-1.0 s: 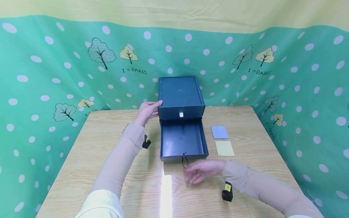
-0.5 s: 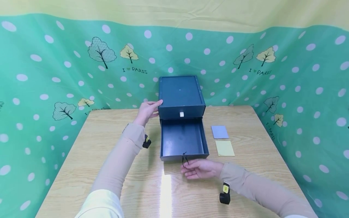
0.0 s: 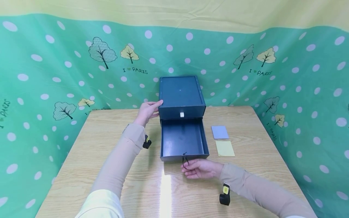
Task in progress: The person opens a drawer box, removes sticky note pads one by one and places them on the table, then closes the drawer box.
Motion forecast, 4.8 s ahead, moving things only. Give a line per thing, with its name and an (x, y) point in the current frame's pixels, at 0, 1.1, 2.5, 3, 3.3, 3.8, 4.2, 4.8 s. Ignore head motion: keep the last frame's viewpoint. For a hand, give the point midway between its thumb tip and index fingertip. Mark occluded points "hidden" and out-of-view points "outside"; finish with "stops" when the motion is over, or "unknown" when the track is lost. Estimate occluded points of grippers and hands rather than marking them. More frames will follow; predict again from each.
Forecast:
right hand: (181, 169) (182, 170) (182, 166) (181, 164) (181, 164) (180, 163) (180, 161) (179, 156)

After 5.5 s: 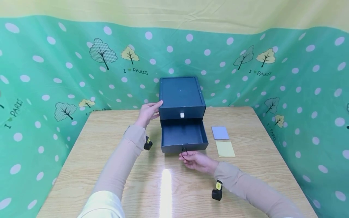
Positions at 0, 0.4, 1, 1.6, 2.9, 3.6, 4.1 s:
right hand: (179, 157) (180, 156) (179, 154) (179, 152) (178, 148) (178, 147) (178, 145)

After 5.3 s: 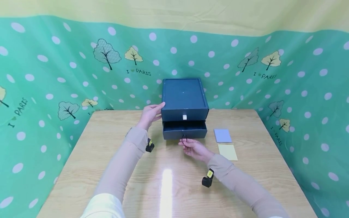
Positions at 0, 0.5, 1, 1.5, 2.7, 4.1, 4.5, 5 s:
right hand: (179, 142) (179, 141) (180, 139) (180, 138) (179, 135) (179, 133) stops

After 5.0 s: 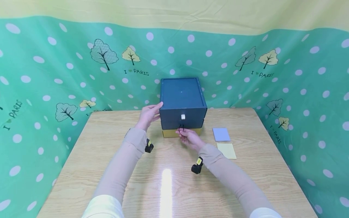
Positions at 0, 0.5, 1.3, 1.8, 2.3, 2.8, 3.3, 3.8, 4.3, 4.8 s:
right hand: (177, 131) (177, 131) (180, 135) (180, 138) (182, 141) (182, 140) (183, 137) (181, 135) (180, 135) (179, 137)

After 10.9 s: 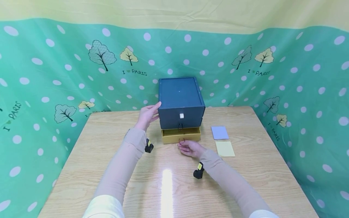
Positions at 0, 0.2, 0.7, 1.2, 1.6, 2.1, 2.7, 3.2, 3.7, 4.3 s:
right hand: (178, 144) (178, 144) (178, 146) (178, 147) (178, 148) (178, 148) (179, 149) (178, 150) stops

